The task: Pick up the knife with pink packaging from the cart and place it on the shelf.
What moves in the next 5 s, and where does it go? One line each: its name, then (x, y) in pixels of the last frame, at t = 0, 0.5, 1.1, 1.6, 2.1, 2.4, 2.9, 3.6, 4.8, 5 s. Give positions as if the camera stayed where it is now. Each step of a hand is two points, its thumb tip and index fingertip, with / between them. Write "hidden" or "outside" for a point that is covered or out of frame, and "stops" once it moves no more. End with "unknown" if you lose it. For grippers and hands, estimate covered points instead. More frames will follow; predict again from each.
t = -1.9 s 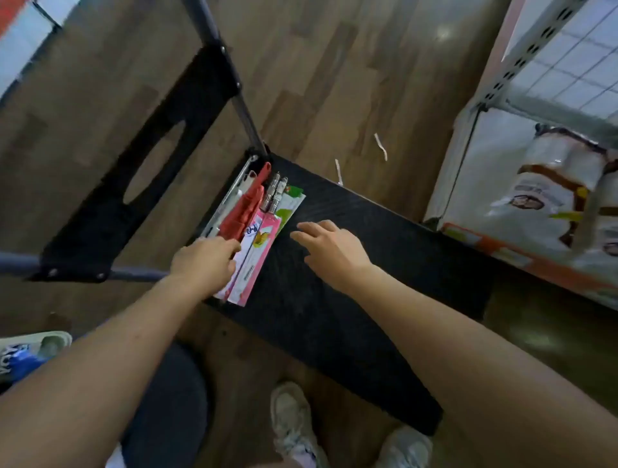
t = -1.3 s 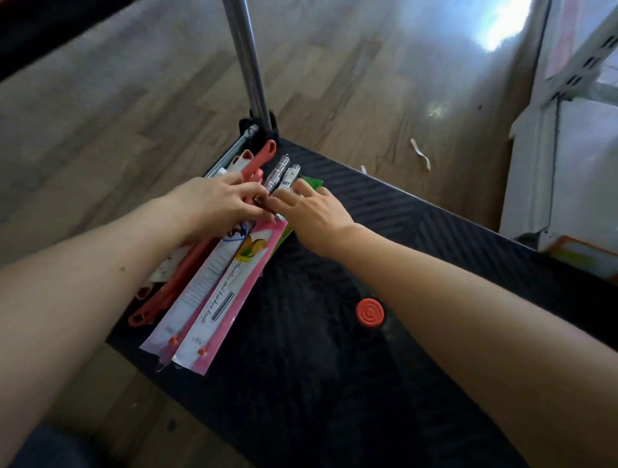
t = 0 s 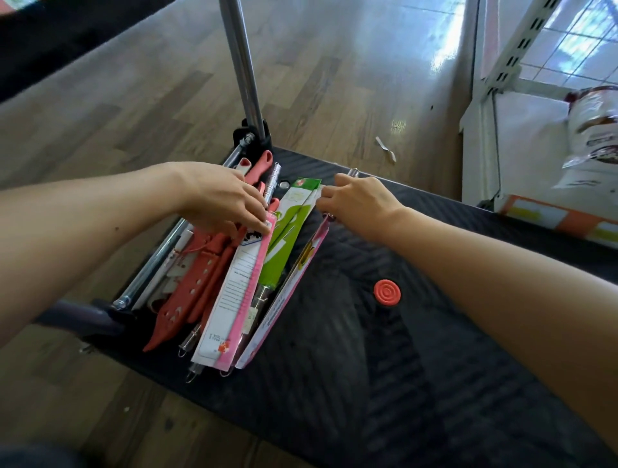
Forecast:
pink packaged steel knife: (305, 254) (313, 258) (343, 258) (467, 213) (554, 272) outside outside outside stops
pink packaged steel knife: (248, 253) (249, 254) (262, 252) (381, 126) (415, 203) (545, 310) outside (590, 302) stops
left hand: (237, 233)/(275, 237) (249, 217)/(282, 219) (271, 226)/(267, 229) (335, 146)/(339, 149) (418, 210)/(407, 213) (526, 304)/(521, 308) outside (589, 342)/(555, 339) (300, 223)/(277, 207) (297, 218)/(271, 207)
right hand: (333, 206)/(312, 196) (341, 213)/(322, 203) (378, 220)/(359, 210) (506, 237)/(500, 220) (549, 316)/(548, 328) (614, 390)/(611, 400) outside outside (303, 215)/(301, 226) (305, 218)/(305, 224)

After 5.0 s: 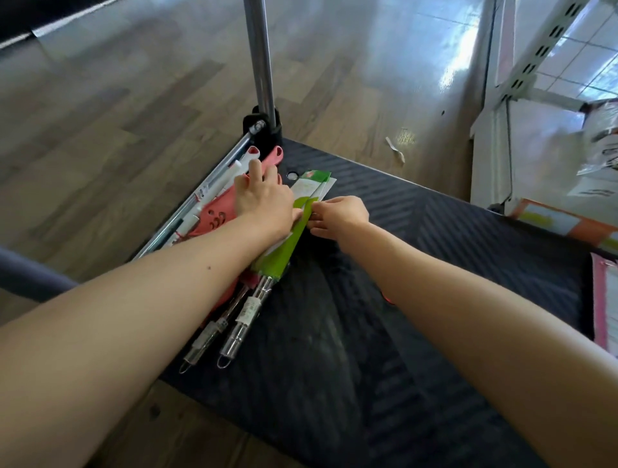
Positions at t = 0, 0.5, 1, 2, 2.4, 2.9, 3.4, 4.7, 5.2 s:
green packaged steel knife: (275, 261) (275, 263) (276, 265) (430, 257) (537, 299) (585, 364) (537, 362) stops
green packaged steel knife: hidden hidden (296, 211) (339, 228) (486, 276) (554, 355) (521, 361) hidden hidden
pink packaged steel knife: (250, 277) (250, 277) (250, 277) (250, 277) (250, 277) (250, 277) (250, 277) (250, 277) (276, 279)
left hand: (304, 206)/(278, 194) (296, 194)/(290, 190) (293, 193)/(287, 191) (380, 136)/(371, 138) (487, 168)/(468, 174) (541, 252)/(528, 250) (506, 275)/(492, 277) (279, 227)/(273, 214) (278, 254)/(262, 216)
right hand: (312, 207)/(312, 212) (312, 208)/(311, 210) (296, 214)/(306, 224) (445, 196)/(449, 202) (548, 226)/(546, 230) (580, 285)/(583, 294) (542, 308)/(533, 311) (339, 235)/(333, 228) (294, 256)/(283, 233)

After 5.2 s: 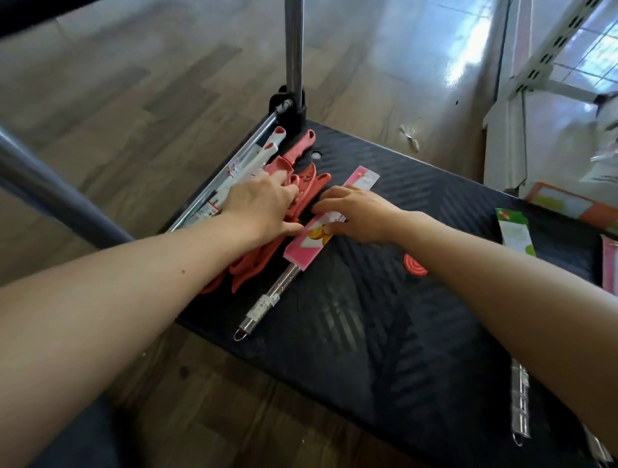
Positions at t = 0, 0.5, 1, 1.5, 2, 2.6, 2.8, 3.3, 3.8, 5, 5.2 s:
green packaged steel knife: (520, 246) (520, 246) (520, 246) (520, 246) (520, 246) (520, 246) (520, 246) (520, 246) (520, 246) (520, 246) (578, 335)
pink packaged steel knife: (305, 247) (314, 249) (316, 251) (382, 261) (525, 296) (568, 322) (564, 321) (572, 312) (547, 311) outside outside
red sheathed knife: (290, 220) (293, 218) (290, 228) (361, 215) (462, 257) (468, 281) (476, 263) (529, 231) (472, 269) (439, 251) (439, 251)
left hand: (306, 225)/(290, 189) (300, 206)/(301, 186) (299, 201)/(294, 180) (373, 195)/(355, 189) (464, 238)/(442, 251) (456, 262)/(446, 269) (464, 237)/(453, 253) (503, 210)/(484, 206) (420, 252)/(430, 255) (549, 284)/(548, 245) (556, 285)/(554, 245)
right hand: (320, 228)/(308, 208) (326, 231)/(320, 208) (328, 227)/(319, 209) (395, 224)/(386, 217) (525, 254)/(516, 249) (561, 268)/(544, 260) (560, 268)/(541, 259) (579, 267)/(562, 260) (552, 270)/(539, 263) outside outside/(602, 307)

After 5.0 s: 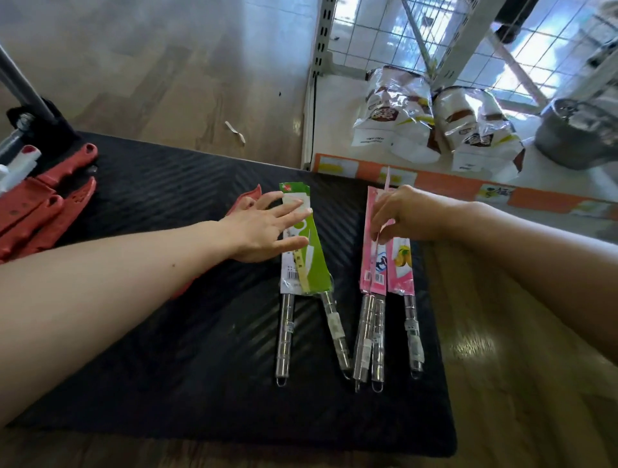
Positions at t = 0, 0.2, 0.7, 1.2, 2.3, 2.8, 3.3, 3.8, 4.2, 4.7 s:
green packaged steel knife: (315, 274) (316, 275) (318, 274) (273, 215) stops
pink packaged steel knife: (372, 274) (382, 279) (361, 283) (360, 291) stops
red sheathed knife: hidden hidden hidden hidden (41, 242) (39, 240) (39, 237) (63, 235) (135, 207) (231, 223)
red sheathed knife: hidden hidden hidden hidden outside outside outside outside (81, 187) (178, 216)
left hand: (306, 238)/(311, 205) (315, 237)/(318, 204) (314, 235)/(317, 203) (298, 236)/(301, 202) (23, 232)/(13, 197) (31, 235)/(7, 219) (25, 231)/(10, 225) (21, 218)/(5, 209) (112, 202)/(95, 186) (193, 209)/(210, 204)
right hand: (374, 239)/(366, 235) (379, 244)/(366, 243) (375, 252)/(341, 244) (362, 229)/(336, 220) (102, 211)/(113, 191) (55, 217)/(63, 194) (70, 210)/(60, 214) (79, 211)/(80, 218) (157, 181)/(149, 186) (250, 192)/(246, 197)

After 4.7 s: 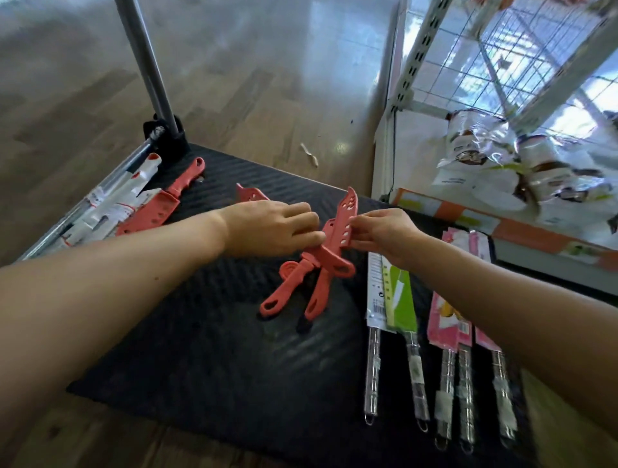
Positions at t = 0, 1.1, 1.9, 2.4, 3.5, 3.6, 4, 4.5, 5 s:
red sheathed knife: (332, 251) (325, 276) (322, 281) stops
red sheathed knife: (299, 241) (308, 265) (299, 265) stops
red sheathed knife: (167, 197) (167, 197) (167, 197) (167, 197) (213, 210) (239, 203) (310, 225) (329, 255) (304, 270)
white knife with red hole: hidden (119, 196) (119, 196) hidden (136, 195) (162, 194) (245, 194) (253, 228) (242, 240)
left hand: (300, 233)/(318, 230) (283, 259)/(322, 257) (240, 240)/(259, 205) (149, 219)/(139, 182) (163, 181)/(163, 176) (184, 186)/(184, 181) (258, 213)/(278, 204) (213, 248)/(253, 260) (193, 256)/(228, 270)
right hand: (347, 221)/(345, 227) (336, 261)/(340, 262) (278, 228)/(272, 198) (205, 202)/(187, 178) (225, 203)/(223, 197) (243, 201)/(247, 195) (296, 218)/(302, 221) (317, 249)/(314, 266) (300, 269)/(314, 267)

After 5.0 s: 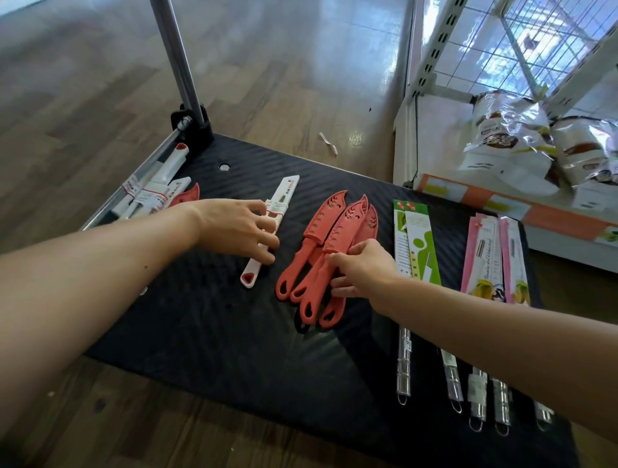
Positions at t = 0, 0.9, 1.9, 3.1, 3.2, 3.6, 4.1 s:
red sheathed knife: (182, 199) (182, 199) (156, 248) (337, 232) (345, 235) (358, 249) (361, 251)
white knife with red hole: (156, 185) (156, 185) (146, 193) (291, 185) (295, 188) (307, 185) (283, 201)
left hand: (223, 242)/(257, 255) (188, 201)/(184, 177) (151, 237)/(124, 227) (235, 201)/(246, 176) (234, 196)/(249, 174) (246, 175)/(266, 156) (222, 168)/(252, 161)
right hand: (328, 254)/(341, 252) (229, 220)/(229, 211) (175, 244)/(153, 221) (357, 219)/(327, 202) (366, 221)/(334, 206) (371, 238)/(341, 219) (375, 241)/(344, 225)

